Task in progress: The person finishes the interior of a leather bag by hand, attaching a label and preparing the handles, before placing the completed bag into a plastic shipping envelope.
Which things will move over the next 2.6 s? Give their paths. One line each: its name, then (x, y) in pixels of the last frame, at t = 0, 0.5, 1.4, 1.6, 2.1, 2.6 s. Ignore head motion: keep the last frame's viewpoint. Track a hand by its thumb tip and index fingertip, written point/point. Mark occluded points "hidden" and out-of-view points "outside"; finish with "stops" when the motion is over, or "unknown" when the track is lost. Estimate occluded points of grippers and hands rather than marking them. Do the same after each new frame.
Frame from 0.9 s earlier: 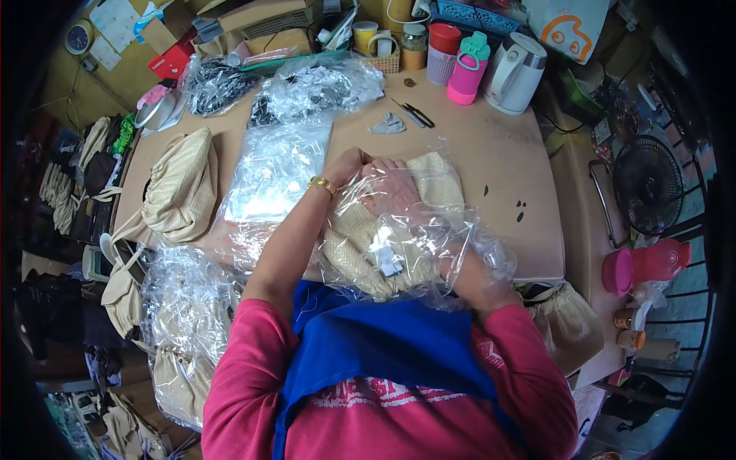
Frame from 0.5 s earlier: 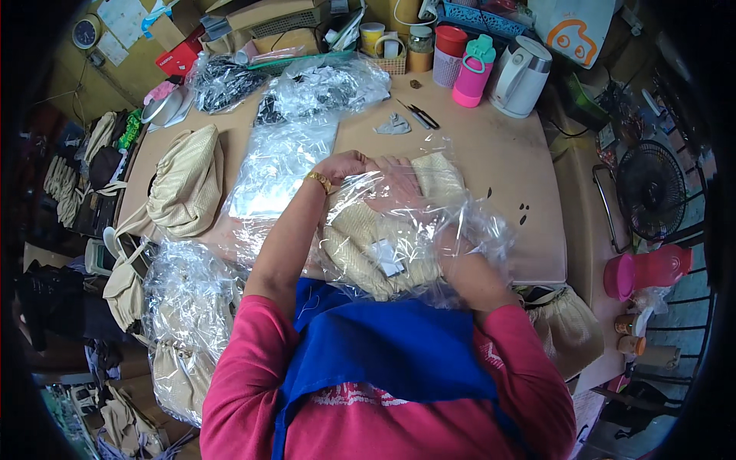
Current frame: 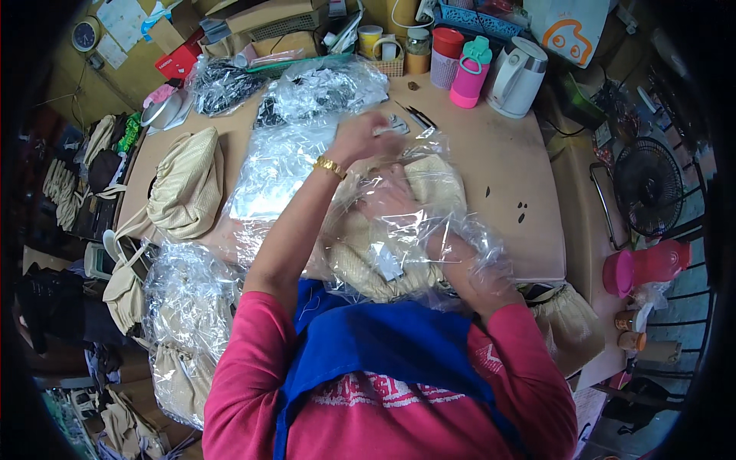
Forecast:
cream woven handbag: (393, 225) (383, 213) (377, 212) (404, 191) (424, 164) (408, 198)
clear plastic packaging bag: (412, 223) (409, 225) (401, 224) (418, 217) (436, 206) (423, 220)
left hand: (397, 142)/(391, 131) (461, 224)/(459, 222) (478, 239)/(479, 233) (497, 244)/(496, 231) (375, 290)/(370, 298) (370, 154)/(354, 157)
right hand: (359, 202)/(363, 177) (348, 200)/(349, 177) (348, 197)/(346, 177) (380, 159)/(384, 140) (410, 125)/(417, 111) (375, 220)/(372, 190)

